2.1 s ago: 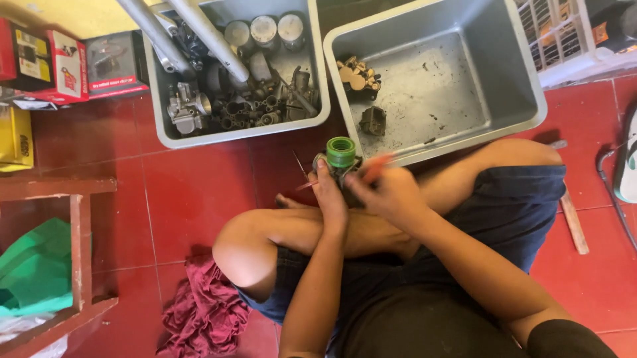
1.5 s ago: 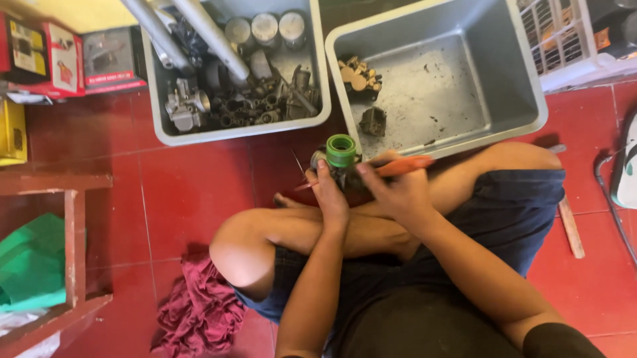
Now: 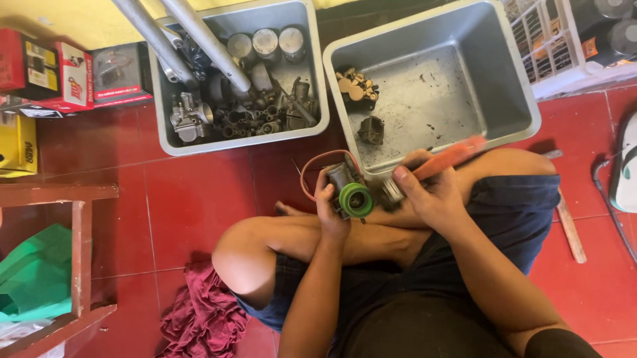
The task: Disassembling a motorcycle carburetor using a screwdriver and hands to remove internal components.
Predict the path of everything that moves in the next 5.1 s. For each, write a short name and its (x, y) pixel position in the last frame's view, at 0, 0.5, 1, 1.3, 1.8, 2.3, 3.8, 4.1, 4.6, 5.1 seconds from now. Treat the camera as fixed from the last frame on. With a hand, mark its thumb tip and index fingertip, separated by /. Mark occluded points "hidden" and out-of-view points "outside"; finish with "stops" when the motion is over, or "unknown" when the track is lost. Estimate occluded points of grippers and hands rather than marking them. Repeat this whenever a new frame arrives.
metal carburetor with red hose: (344, 186) (340, 187) (346, 190) (349, 192) (341, 185) (343, 186) (348, 192) (346, 199) stops
green ring adapter: (355, 200) (363, 193) (368, 194) (371, 194) (351, 200) (352, 203) (377, 180) (373, 185) (369, 188) (366, 183)
orange-handled brush: (430, 167) (378, 200) (382, 205) (389, 203) (406, 185) (399, 199) (403, 175) (389, 180) (406, 191) (403, 190)
left hand: (336, 184)/(337, 165) (335, 186)/(335, 168) (346, 192)/(343, 172) (347, 193)/(348, 173) (328, 184)/(330, 167) (330, 188)/(334, 170) (314, 188)/(339, 176) (327, 190)/(341, 193) (319, 183)/(339, 162) (321, 195)/(339, 173)
right hand: (397, 175)/(398, 179) (345, 216)/(360, 175) (355, 203)/(371, 188) (363, 199)/(372, 189) (379, 181)/(378, 185) (365, 208)/(361, 184) (362, 194)/(367, 164) (360, 198)/(362, 178) (363, 207)/(362, 174) (370, 191)/(377, 193)

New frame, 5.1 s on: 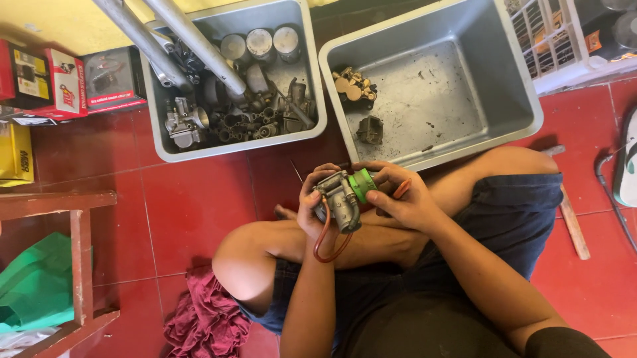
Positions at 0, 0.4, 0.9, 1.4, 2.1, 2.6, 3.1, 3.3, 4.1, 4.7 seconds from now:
orange-handled brush: (400, 191) (395, 185) (394, 186) (390, 174) (383, 179) (387, 180) (382, 184) (385, 173) (394, 176) (391, 173)
left hand: (317, 198)/(335, 175) (318, 202)/(336, 177) (313, 195)/(331, 178) (322, 200)/(337, 178) (313, 198)/(331, 176) (305, 197)/(322, 177) (304, 199)/(321, 178) (316, 200)/(333, 176) (314, 197)/(332, 173) (317, 195)/(331, 170)
right hand: (367, 192)/(374, 194) (368, 182)/(377, 199) (369, 186)/(370, 196) (363, 172)/(366, 191) (358, 177)/(357, 188) (365, 190)/(351, 175) (359, 186)/(364, 191) (362, 174)/(372, 192) (369, 162)/(371, 191) (365, 173)/(368, 180)

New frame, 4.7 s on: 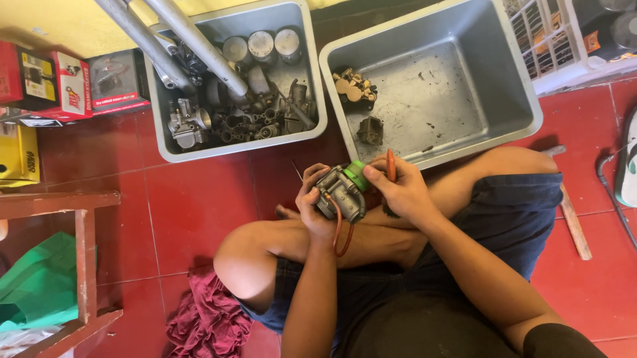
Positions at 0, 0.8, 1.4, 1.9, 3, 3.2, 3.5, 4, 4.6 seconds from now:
metal carburetor with red hose: (339, 195) (332, 193) (268, 153) (238, 139) (252, 141) (244, 139) (242, 138) (244, 136) (261, 139)
green ring adapter: (357, 175) (349, 173) (292, 134) (247, 112) (257, 112) (254, 112) (258, 114) (260, 112) (281, 119)
orange-handled brush: (391, 172) (392, 173) (331, 122) (327, 120) (286, 107) (287, 107) (294, 102) (300, 105) (320, 117)
left hand: (317, 194)/(331, 170) (312, 194)/(325, 170) (241, 145)/(253, 125) (208, 146)/(222, 132) (230, 146)/(234, 133) (220, 145)/(225, 130) (219, 144)/(229, 124) (223, 145)/(234, 115) (238, 142)/(254, 117)
right hand: (366, 172)/(369, 180) (361, 177)/(359, 165) (307, 126)/(306, 124) (306, 128)/(312, 123) (260, 112)/(260, 104) (262, 113)/(263, 112) (266, 110)/(276, 118) (273, 117)/(274, 116) (294, 122)/(299, 127)

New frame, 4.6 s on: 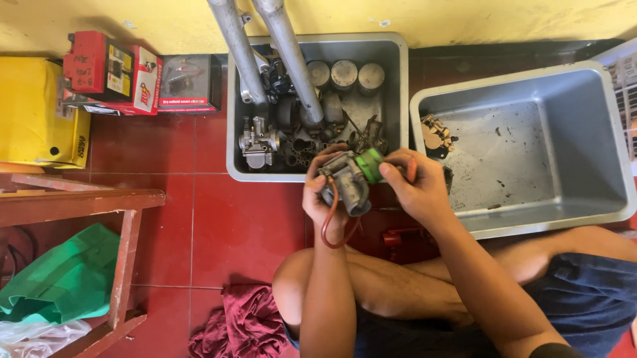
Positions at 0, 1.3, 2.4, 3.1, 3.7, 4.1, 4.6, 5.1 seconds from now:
metal carburetor with red hose: (345, 183) (409, 226) (321, 225) (323, 224) (323, 237) (352, 255) (406, 273) (418, 282)
green ring adapter: (370, 165) (427, 209) (342, 205) (337, 197) (339, 209) (383, 234) (424, 237) (427, 245)
orange-handled brush: (411, 171) (453, 221) (442, 226) hidden hidden hidden hidden (425, 275)
red and black screwdriver: hidden hidden (388, 222) (377, 212) (370, 206) (471, 250) (489, 292) (498, 308)
left hand: (323, 182)/(341, 157) (391, 217)/(395, 198) (289, 216)/(305, 208) (301, 220)/(326, 210) (295, 231)/(330, 221) (314, 248)/(350, 232) (425, 310)/(382, 257) (439, 308)/(397, 243)
right hand: (382, 170)/(384, 175) (440, 212)/(448, 205) (410, 222)/(404, 213) (357, 215)/(359, 213) (368, 214)/(366, 200) (466, 254)/(452, 241) (499, 302)/(478, 288) (487, 314)/(470, 291)

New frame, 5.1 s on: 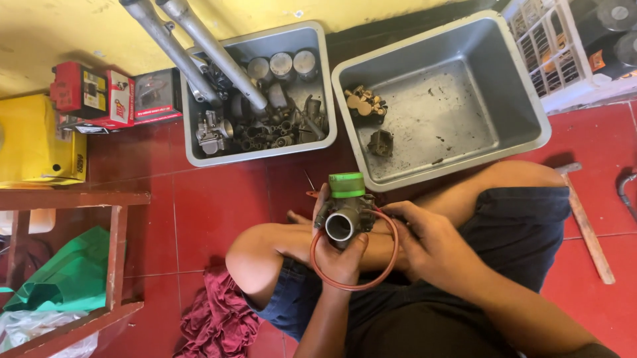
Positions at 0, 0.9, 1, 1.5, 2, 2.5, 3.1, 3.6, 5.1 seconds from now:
metal carburetor with red hose: (344, 217) (349, 222) (343, 223) (357, 223) (358, 220) (358, 222) (350, 220) stops
green ring adapter: (346, 185) (349, 191) (345, 191) (357, 192) (361, 190) (358, 192) (354, 191) (386, 209) (424, 200)
red and black screwdriver: (396, 218) (391, 229) (386, 233) (396, 233) (399, 228) (409, 236) (387, 219) (403, 192) (440, 166)
left hand: (366, 237)/(322, 187) (366, 245)/(336, 196) (360, 243)/(326, 196) (381, 241)/(330, 196) (388, 236)/(339, 192) (380, 236)/(336, 193) (368, 237)/(334, 194) (352, 228)/(340, 198) (333, 211)/(346, 190)
right hand: (395, 228)/(380, 212) (384, 233)/(375, 219) (388, 229)/(377, 222) (393, 224)/(384, 215) (400, 216)/(389, 213) (400, 210)/(391, 211) (387, 222)/(378, 214) (370, 231)/(380, 188) (424, 201)/(414, 181)

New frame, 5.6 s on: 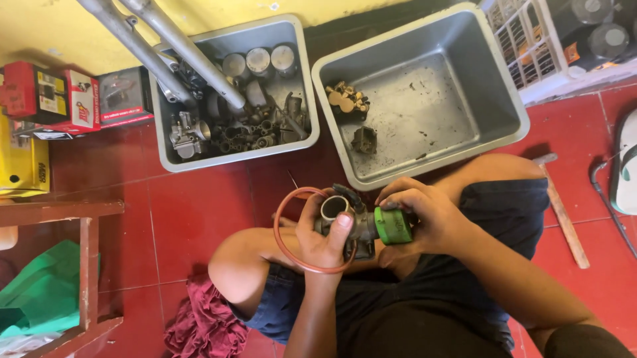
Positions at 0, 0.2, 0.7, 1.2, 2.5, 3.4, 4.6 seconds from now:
metal carburetor with red hose: (345, 223) (348, 224) (346, 226) (352, 228) (344, 216) (334, 183) (285, 179)
green ring adapter: (392, 225) (394, 222) (387, 218) (380, 206) (368, 216) (405, 184) hidden
red and black screwdriver: hidden hidden hidden (383, 181) hidden (421, 175) hidden
left hand: (351, 217)/(339, 199) (358, 222)/(339, 201) (370, 227)/(335, 205) (388, 246)/(338, 206) (328, 181)/(346, 190) (289, 170)/(317, 162) (265, 177)/(276, 176)
right hand: (381, 262)/(385, 204) (383, 261)/(387, 200) (375, 238)/(382, 195) (376, 197)/(369, 199) (366, 228)/(368, 199) (393, 201)/(413, 168) (338, 185)/(325, 170)

